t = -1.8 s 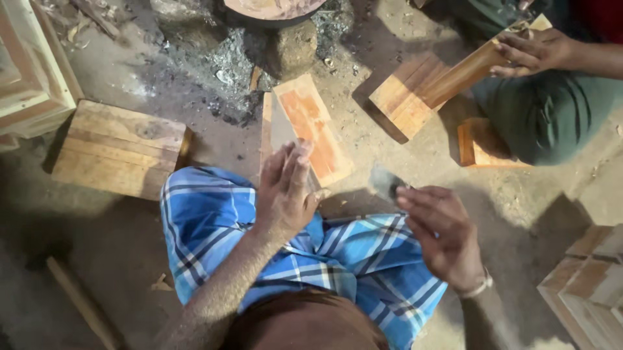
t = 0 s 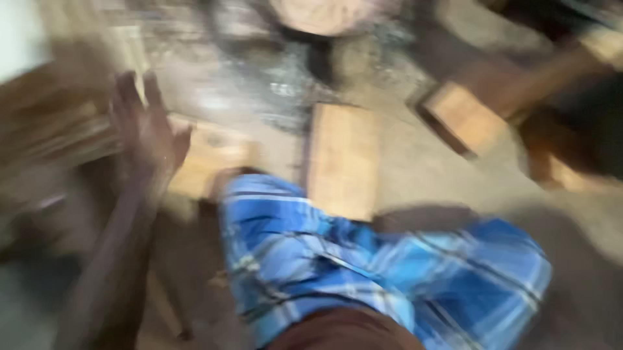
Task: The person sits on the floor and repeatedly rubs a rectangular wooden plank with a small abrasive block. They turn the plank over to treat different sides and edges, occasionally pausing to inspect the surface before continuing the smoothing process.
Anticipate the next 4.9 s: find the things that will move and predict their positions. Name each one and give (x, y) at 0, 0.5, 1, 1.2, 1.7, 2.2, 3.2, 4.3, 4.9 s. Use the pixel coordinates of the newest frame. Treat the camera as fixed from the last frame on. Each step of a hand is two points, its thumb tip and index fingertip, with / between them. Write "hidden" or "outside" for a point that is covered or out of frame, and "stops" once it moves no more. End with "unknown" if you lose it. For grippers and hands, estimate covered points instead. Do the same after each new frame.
wooden box with white panel: (21, 49) outside (322, 157) (367, 154) (362, 164) (360, 164) (366, 165) (358, 169) (361, 171)
small flat metal scraper with dark grip: hidden hidden hidden outside (387, 224) (351, 206) (423, 145) (346, 232) (392, 198)
left hand: (195, 130)/(156, 84) (47, 97)/outside (316, 113)/(314, 110) (372, 125)/(369, 119) (332, 185)/(323, 157) (326, 175)/(322, 173) (326, 179)/(318, 177) (333, 173)/(322, 172) (330, 174)/(319, 174)

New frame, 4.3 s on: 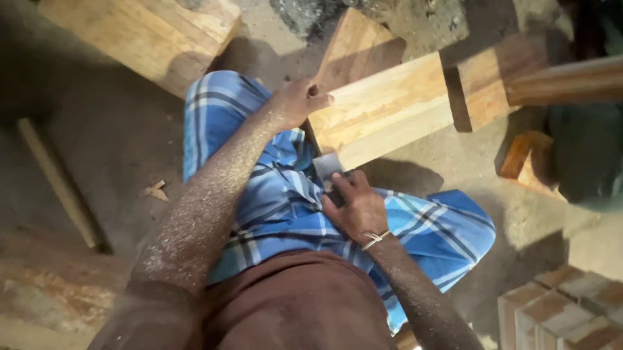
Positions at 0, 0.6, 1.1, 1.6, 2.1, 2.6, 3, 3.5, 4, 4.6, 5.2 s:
wooden box with white panel: (380, 110) (378, 115) (376, 116) (377, 116) (377, 114) (381, 111) (376, 119) (361, 106) (375, 94) (370, 98) (369, 97)
small flat metal scraper with dark grip: (329, 172) (385, 150) (433, 121) (438, 126) (436, 113) (327, 163) (368, 167) (401, 113) outside (472, 28) (418, 13)
left hand: (329, 101)/(312, 94) (327, 101)/(309, 96) (325, 101)/(309, 96) (322, 101)/(309, 96) (329, 100)/(311, 98) (332, 100)/(321, 93) (332, 105)/(317, 89) (359, 172)/(341, 128) (398, 149)/(379, 93) (377, 123)/(361, 88) (365, 109)/(357, 77)
right hand: (331, 195)/(339, 173) (386, 168)/(393, 152) (427, 150)/(432, 137) (410, 139)/(418, 146) (432, 131)/(438, 127) (328, 179)/(341, 168) (376, 179)/(377, 169) (414, 113)/(408, 111) outside (496, 27)/(483, 8) (413, 54)/(414, 32)

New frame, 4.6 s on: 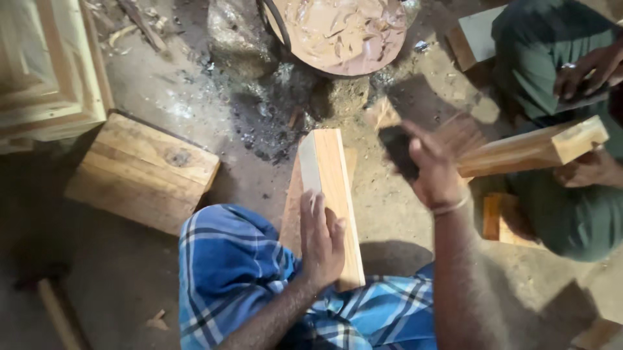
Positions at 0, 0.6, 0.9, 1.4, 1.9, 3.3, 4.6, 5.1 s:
small flat metal scraper with dark grip: (395, 141) (355, 133) (353, 163) (379, 237) (374, 288) (352, 154) (413, 242) (346, 61)
left hand: (342, 224)/(322, 198) (329, 215)/(318, 190) (329, 214)/(318, 190) (323, 212)/(316, 189) (332, 204)/(313, 179) (300, 236)/(317, 201) (349, 142)/(313, 98) (370, 263)/(360, 253)
right hand: (411, 139)/(399, 125) (360, 160)/(355, 146) (376, 193)/(360, 176) (381, 259)/(376, 247) (386, 320)/(380, 308) (370, 181)/(359, 171) (410, 257)/(413, 241) (352, 63)/(351, 65)

